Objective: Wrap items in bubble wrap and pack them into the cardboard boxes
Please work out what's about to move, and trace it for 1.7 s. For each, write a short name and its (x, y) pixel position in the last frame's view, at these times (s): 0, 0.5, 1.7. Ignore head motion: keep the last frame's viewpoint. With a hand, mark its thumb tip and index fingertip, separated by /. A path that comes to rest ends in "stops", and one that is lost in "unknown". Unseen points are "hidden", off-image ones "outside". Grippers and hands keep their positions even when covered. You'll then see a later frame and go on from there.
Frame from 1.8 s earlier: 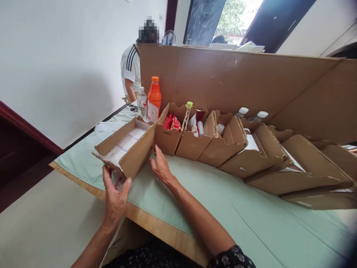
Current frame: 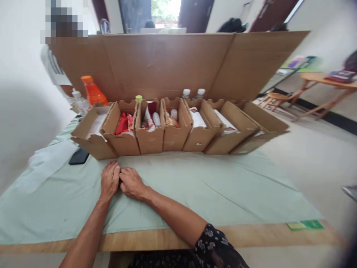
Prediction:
left hand: (118, 167)/(121, 163) (127, 174)/(124, 167) (211, 236)/(215, 225)
right hand: (119, 183)/(117, 179) (230, 183)/(231, 175) (241, 212)/(234, 194)

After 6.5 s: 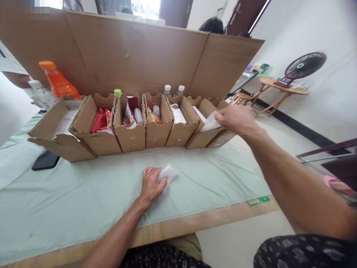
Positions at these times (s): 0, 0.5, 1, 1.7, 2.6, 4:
cardboard box with white carton: (181, 123) (181, 123) (180, 127) (192, 135) (189, 140) (189, 140)
bunch of bubble wrap: (167, 175) (166, 182) (169, 186) (169, 186) (171, 202) (153, 180)
folded bubble wrap piece: (211, 122) (170, 172) hidden hidden hidden hidden
folded bubble wrap piece: hidden hidden hidden (196, 116) (175, 178) hidden
left hand: (163, 177)/(164, 173) (166, 188)/(170, 184) (166, 187)/(159, 160) (165, 185)/(165, 177) (165, 200)/(171, 193) (149, 181)/(145, 173)
right hand: (218, 116)/(220, 123) (179, 169)/(175, 172) (184, 127)/(177, 130) (201, 112)/(196, 115) (188, 182)/(182, 175) (152, 106)/(154, 104)

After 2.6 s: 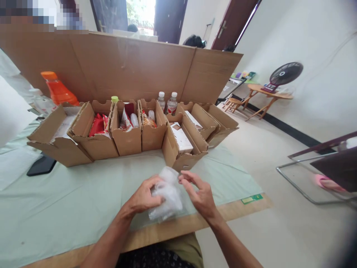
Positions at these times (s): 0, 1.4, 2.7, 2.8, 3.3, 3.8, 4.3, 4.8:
bunch of bubble wrap: (166, 199) (149, 181) (136, 184) (133, 186) (131, 185) (131, 183) (131, 190) (139, 188)
folded bubble wrap piece: (134, 121) (134, 121) (132, 114) (127, 104) (134, 167) hidden hidden hidden
left hand: (160, 198)/(165, 191) (145, 182)/(141, 174) (131, 186)/(131, 175) (128, 185)/(128, 177) (126, 193)/(131, 178) (126, 187)/(128, 172) (123, 200)/(130, 176) (134, 198)/(137, 175)
right hand: (182, 179)/(176, 173) (147, 110)/(148, 108) (131, 114)/(130, 114) (132, 102)/(134, 102) (132, 144)/(128, 146) unknown

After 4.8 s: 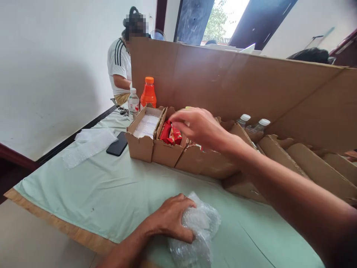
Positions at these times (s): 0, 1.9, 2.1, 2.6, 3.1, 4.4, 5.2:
cardboard box with white carton: (262, 179) (262, 179) (262, 179) (262, 179) (262, 179) (278, 179) (274, 168)
cardboard box with red and orange snack bags: (343, 175) (343, 175) (343, 175) (343, 175) (343, 175) (343, 175) outside
bunch of bubble wrap: (196, 229) (100, 167) (102, 164) (99, 159) (93, 156) stops
bubble wrap strip: (147, 126) (102, 134) (110, 134) (115, 148) stops
left hand: (191, 242)/(196, 209) (97, 173)/(81, 155) (99, 172)/(79, 154) (97, 169)/(88, 147) (94, 182)/(87, 162) (200, 233)/(206, 222) (202, 235)/(206, 223)
right hand: (175, 123)/(172, 127) (92, 148)/(93, 150) (103, 149)/(102, 148) (166, 227)/(160, 221) (170, 231)/(164, 224) (261, 210)/(254, 195) outside

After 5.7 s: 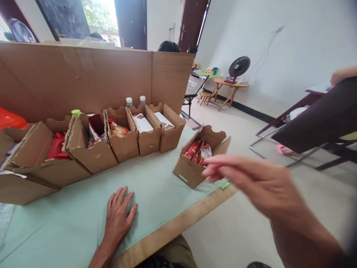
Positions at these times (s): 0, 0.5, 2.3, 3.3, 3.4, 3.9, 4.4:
cardboard box with red and orange snack bags: (200, 156) hidden (150, 153) stops
bubble wrap strip: outside outside outside (4, 233) (44, 229) (125, 221) (143, 205)
left hand: (132, 203)/(133, 194) (176, 210)/(170, 181) (135, 241)/(131, 213) (46, 242)/(48, 235) (88, 233)/(89, 229) (118, 247)/(125, 239) (111, 218)/(112, 210)

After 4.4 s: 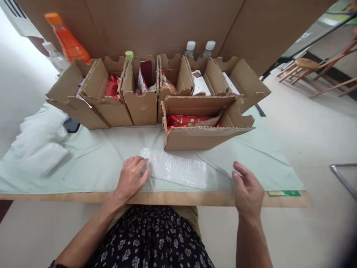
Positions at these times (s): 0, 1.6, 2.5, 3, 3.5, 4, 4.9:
bubble wrap strip: (174, 169) (176, 172) (151, 173) (144, 161) (143, 161) (144, 157) (140, 168)
left hand: (147, 167)/(149, 161) (154, 180)/(158, 169) (138, 145)/(142, 135) (140, 183)/(143, 171) (143, 181)/(143, 169) (141, 170)/(142, 163) (144, 177)/(147, 171)
right hand: (233, 170)/(232, 163) (221, 180)/(220, 172) (164, 195)/(169, 172) (165, 184)/(164, 171) (158, 178)/(149, 177) (156, 174)/(151, 169) (153, 179)/(150, 174)

